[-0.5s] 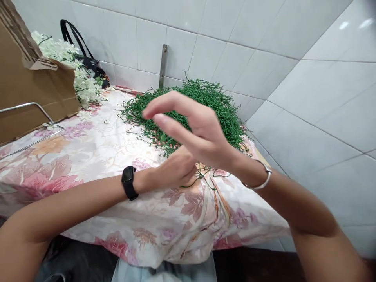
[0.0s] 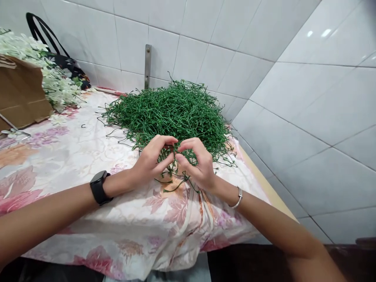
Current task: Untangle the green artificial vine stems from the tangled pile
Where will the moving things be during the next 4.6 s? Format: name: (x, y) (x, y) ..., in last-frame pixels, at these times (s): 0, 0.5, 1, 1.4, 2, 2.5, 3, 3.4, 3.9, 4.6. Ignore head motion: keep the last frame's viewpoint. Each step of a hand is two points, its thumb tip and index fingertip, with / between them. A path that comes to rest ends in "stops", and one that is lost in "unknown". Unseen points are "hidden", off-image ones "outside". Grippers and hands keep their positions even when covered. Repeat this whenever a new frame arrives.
small bunch of green vine stems: (172, 161) (173, 165) (173, 164) (171, 164) (170, 165) (169, 165) (169, 166) (174, 172) (178, 174) (162, 165)
left hand: (172, 153)/(177, 142) (172, 153)/(186, 145) (172, 153)/(181, 146) (171, 151)/(175, 145) (175, 154)/(174, 148) (173, 151)/(174, 151) (172, 153)/(174, 152) (179, 166)/(181, 168) (185, 172)/(187, 176) (176, 152)/(181, 146)
right hand: (180, 156)/(180, 153) (174, 156)/(174, 152) (178, 153)/(174, 150) (182, 150)/(175, 147) (184, 150)/(177, 152) (181, 150)/(177, 152) (183, 153)/(179, 154) (185, 147)/(190, 162) (184, 149)/(194, 166) (209, 126)/(202, 148)

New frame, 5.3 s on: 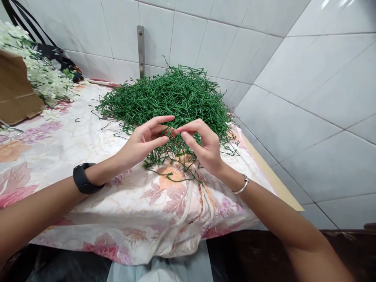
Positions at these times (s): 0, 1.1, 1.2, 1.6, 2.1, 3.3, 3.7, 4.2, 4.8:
small bunch of green vine stems: (157, 153) (167, 156) (167, 156) (167, 156) (168, 157) (170, 156) (169, 158) (169, 159) (166, 164)
left hand: (170, 138)/(175, 118) (173, 149)/(178, 137) (173, 149)/(178, 138) (171, 148)/(175, 137) (173, 148)/(168, 146) (170, 146)/(169, 145) (171, 148)/(169, 147) (169, 150)/(169, 151) (176, 164)/(174, 171)
right hand: (186, 134)/(181, 132) (178, 147)/(178, 149) (178, 146)/(179, 150) (179, 144)/(179, 148) (179, 142)/(177, 145) (179, 145)/(171, 141) (175, 146)/(173, 147) (176, 149)/(172, 151) (178, 145)/(187, 160)

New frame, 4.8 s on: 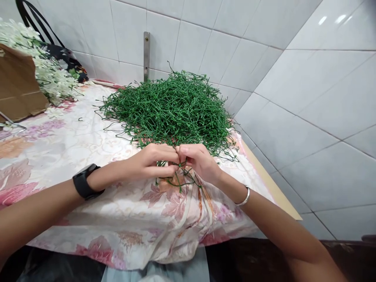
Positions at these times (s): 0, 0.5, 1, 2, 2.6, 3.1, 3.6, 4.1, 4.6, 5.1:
small bunch of green vine stems: (167, 167) (162, 175) (158, 159) (161, 155) (163, 155) (165, 156) (166, 158) (171, 159) (169, 161) (165, 160)
left hand: (177, 168)/(175, 174) (177, 171)/(169, 179) (176, 153)/(176, 142) (172, 147)/(174, 138) (170, 142)/(174, 136) (172, 146)/(178, 141) (172, 148)/(176, 148) (174, 153)/(175, 154) (173, 155)/(170, 156) (169, 151)/(172, 150)
right hand: (180, 149)/(188, 164) (194, 137)/(209, 158) (191, 133)/(183, 132) (189, 138)/(190, 140) (195, 131)/(195, 135) (190, 135)/(189, 138) (189, 136)/(190, 139) (186, 139)/(188, 143) (179, 145)/(182, 148) (174, 152)/(172, 151)

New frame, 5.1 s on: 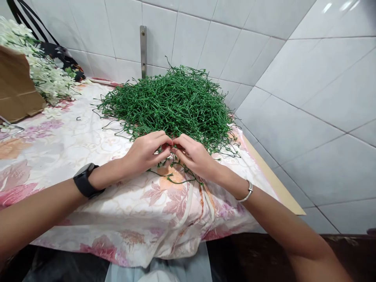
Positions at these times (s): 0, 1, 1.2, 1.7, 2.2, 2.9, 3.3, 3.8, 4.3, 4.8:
left hand: (169, 148)/(172, 148) (175, 150)/(174, 154) (176, 151)/(175, 156) (178, 159)/(177, 160) (176, 152)/(182, 146) (173, 151)/(177, 114) (173, 147)/(179, 111) (175, 154)/(187, 122) (176, 151)/(189, 128) (179, 158)/(192, 135)
right hand: (175, 149)/(172, 148) (180, 146)/(179, 156) (181, 145)/(184, 157) (178, 150)/(190, 160) (206, 115)/(200, 131) (190, 139)/(185, 127) (186, 139)/(180, 135) (175, 152)/(175, 141) (179, 147)/(176, 144) (176, 150)/(178, 141)

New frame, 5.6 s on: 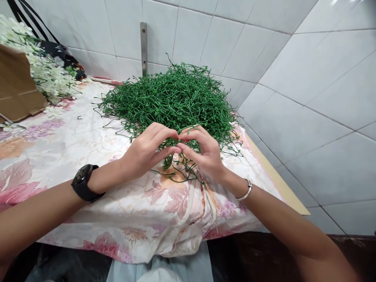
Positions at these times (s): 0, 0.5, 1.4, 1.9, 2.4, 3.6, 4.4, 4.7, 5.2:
small bunch of green vine stems: (170, 156) (168, 156) (171, 160) (169, 157) (171, 158) (172, 162) (171, 169) stops
left hand: (177, 150)/(178, 140) (178, 150)/(175, 141) (175, 154)/(172, 152) (174, 151)/(173, 148) (174, 146)/(180, 141) (179, 154)/(177, 154) (181, 168)/(180, 169) (183, 167)/(184, 168) (184, 167)/(183, 173)
right hand: (181, 147)/(180, 141) (180, 146)/(180, 143) (179, 155)/(179, 153) (177, 155)/(179, 154) (182, 148)/(180, 144) (181, 143)/(186, 156) (183, 150)/(193, 162) (184, 151)/(194, 162) (187, 153)/(202, 165)

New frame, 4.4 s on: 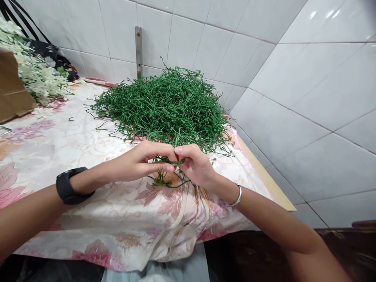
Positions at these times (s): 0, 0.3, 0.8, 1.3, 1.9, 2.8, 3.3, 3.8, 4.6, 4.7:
small bunch of green vine stems: (164, 169) (165, 168) (164, 167) (162, 164) (159, 165) (116, 116) (138, 108) hidden hidden hidden
left hand: (174, 168)/(173, 169) (176, 167)/(177, 168) (176, 167)/(176, 172) (173, 160)/(171, 163) (171, 165)/(174, 168) (132, 137)/(145, 135) (153, 122)/(161, 124) (174, 131)/(178, 126) unknown
right hand: (176, 151)/(186, 162) (177, 152)/(186, 162) (180, 153)/(194, 165) (177, 147)/(186, 163) (185, 151)/(185, 160) unknown

